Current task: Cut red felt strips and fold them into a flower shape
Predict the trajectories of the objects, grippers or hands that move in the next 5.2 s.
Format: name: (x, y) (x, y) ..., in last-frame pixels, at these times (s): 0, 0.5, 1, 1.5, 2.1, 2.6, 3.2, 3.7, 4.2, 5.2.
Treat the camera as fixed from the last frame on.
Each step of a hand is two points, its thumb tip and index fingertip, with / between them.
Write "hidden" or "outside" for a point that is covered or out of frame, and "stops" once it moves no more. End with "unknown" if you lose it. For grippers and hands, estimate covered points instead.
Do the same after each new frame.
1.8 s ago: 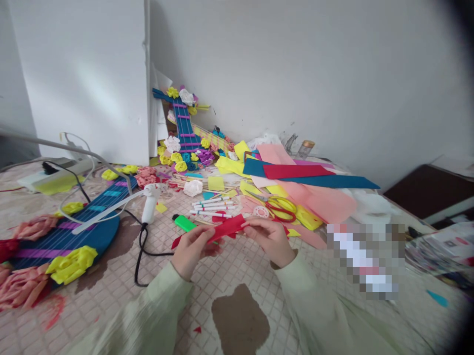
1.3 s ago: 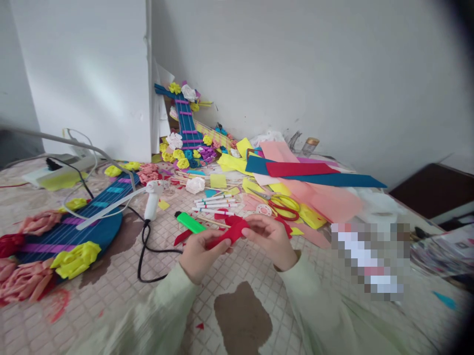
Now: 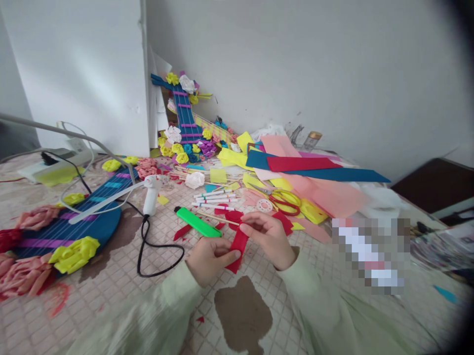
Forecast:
red felt strip: (238, 248) (237, 243) (236, 243) (239, 245) (239, 245) (236, 250) (234, 252) (234, 253) (232, 253) (235, 237)
left hand: (244, 254)/(243, 260) (241, 252)/(241, 257) (241, 249)/(240, 253) (242, 253)/(242, 259) (242, 253)/(243, 260) (236, 244)/(236, 245) (233, 237)/(231, 234) (231, 235)/(229, 237) (227, 233)/(226, 234) (234, 240)/(230, 242)
right hand: (242, 227)/(243, 221) (244, 223)/(242, 221) (242, 228)/(243, 236) (242, 229)/(242, 235) (242, 229)/(241, 234) (238, 233)/(241, 241) (237, 233)/(240, 241) (239, 230)/(237, 230) (234, 237)/(233, 243) (237, 232)/(235, 237)

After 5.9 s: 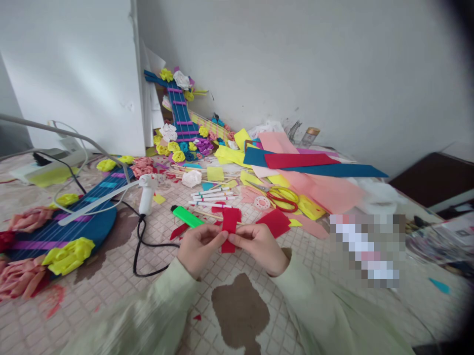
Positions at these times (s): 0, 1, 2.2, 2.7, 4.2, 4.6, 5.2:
red felt strip: (230, 231) (230, 219) (223, 242) (224, 255) stops
right hand: (230, 236)/(233, 246) (230, 237)/(231, 243) (240, 223)/(234, 239) (235, 234)/(233, 229) (235, 237)/(231, 240) (234, 239)/(229, 242) (235, 242)/(231, 246)

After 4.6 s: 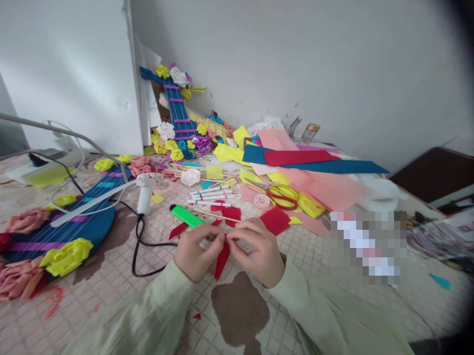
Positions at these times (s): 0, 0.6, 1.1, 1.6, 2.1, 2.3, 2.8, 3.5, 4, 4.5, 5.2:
red felt strip: (222, 256) (222, 256) (222, 256) (221, 253) (221, 254) (221, 254) (220, 251) (219, 251) (224, 255) (230, 263) (226, 236)
left hand: (222, 237)/(224, 240) (223, 239)/(225, 243) (222, 237)/(224, 242) (220, 233)/(221, 239) (223, 236)/(224, 240) (221, 234)/(223, 238) (220, 231)/(219, 237) (219, 230)/(219, 235) (219, 227)/(214, 231) (229, 234)/(222, 239) (236, 242)/(232, 243)
right hand: (233, 238)/(228, 241) (234, 240)/(230, 245) (235, 241)/(232, 246) (236, 242)/(233, 247) (234, 239)/(230, 244) (234, 239)/(231, 244) (232, 241)/(231, 245) (232, 243)/(230, 248) (326, 282)/(317, 306) outside/(339, 330) (231, 221)/(232, 220)

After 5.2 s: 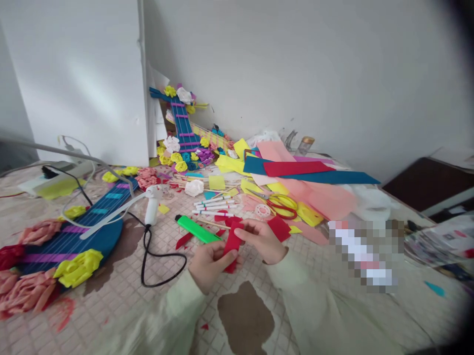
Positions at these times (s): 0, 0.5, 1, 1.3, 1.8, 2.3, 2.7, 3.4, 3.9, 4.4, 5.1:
red felt strip: (233, 246) (231, 240) (234, 242) (232, 240) (234, 242) (229, 248) (233, 240) (240, 231) (247, 249) (240, 255) (233, 254)
left hand: (242, 251)/(238, 253) (242, 250)/(240, 252) (245, 255)/(243, 260) (242, 252)/(241, 257) (245, 255)/(242, 262) (241, 254)/(240, 261) (239, 251)/(241, 263) (239, 247)/(239, 258) (235, 260)/(230, 273) (232, 242)/(230, 239) (237, 246)/(235, 248)
right hand: (237, 231)/(237, 230) (234, 241)/(236, 248) (242, 230)/(243, 239) (240, 234)/(239, 240) (244, 228)/(243, 232) (237, 241)/(240, 250) (244, 230)/(247, 240) (260, 216)/(258, 218) (250, 254)/(244, 250) (241, 253)/(242, 257) (232, 255)/(239, 259)

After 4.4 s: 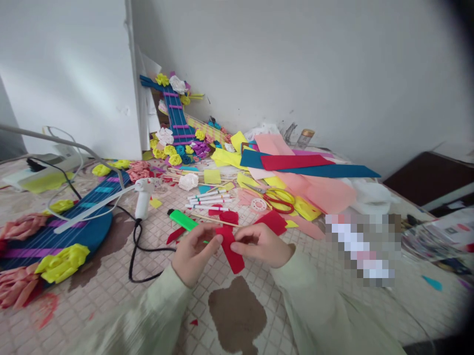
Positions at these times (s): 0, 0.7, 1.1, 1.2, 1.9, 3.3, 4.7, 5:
red felt strip: (230, 249) (224, 249) (221, 251) (221, 252) (220, 255) (218, 250) (219, 258) (219, 257)
left hand: (223, 237)/(221, 233) (228, 240)/(227, 242) (221, 240)/(224, 236) (220, 240)/(224, 235) (221, 239)/(226, 236) (222, 241)/(224, 241) (226, 245)/(227, 244) (226, 246)/(227, 245)
right hand: (232, 247)/(234, 252) (222, 250)/(231, 254) (228, 238)/(233, 250) (228, 238)/(232, 245) (234, 238)/(228, 240) (228, 239)/(228, 241) stops

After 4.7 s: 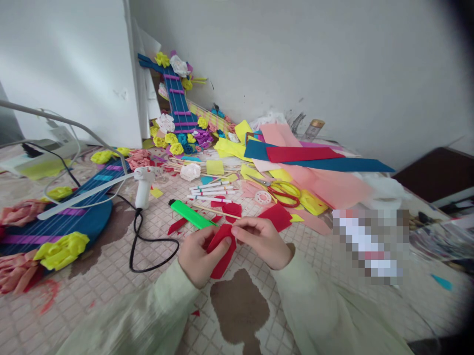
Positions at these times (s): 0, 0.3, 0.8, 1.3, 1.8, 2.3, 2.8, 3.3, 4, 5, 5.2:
red felt strip: (221, 250) (222, 249) (223, 251) (222, 249) (220, 247) (218, 246) (224, 251) (226, 248) (229, 260) stops
left hand: (230, 238)/(230, 237) (230, 239)/(230, 238) (230, 240)/(229, 241) (229, 237)/(226, 236) (226, 234)/(225, 235) (226, 231)/(226, 233) (231, 237)/(230, 238) (230, 234)/(229, 237) (226, 236)/(228, 236) (232, 239)/(224, 233) (233, 239)/(221, 233)
right hand: (233, 231)/(231, 231) (233, 230)/(233, 232) (234, 230)/(233, 231) (232, 233)/(230, 234) (233, 233)/(233, 238) (233, 232)/(233, 238) (234, 229)/(233, 231) (233, 229)/(232, 229) (233, 237)/(235, 243) stops

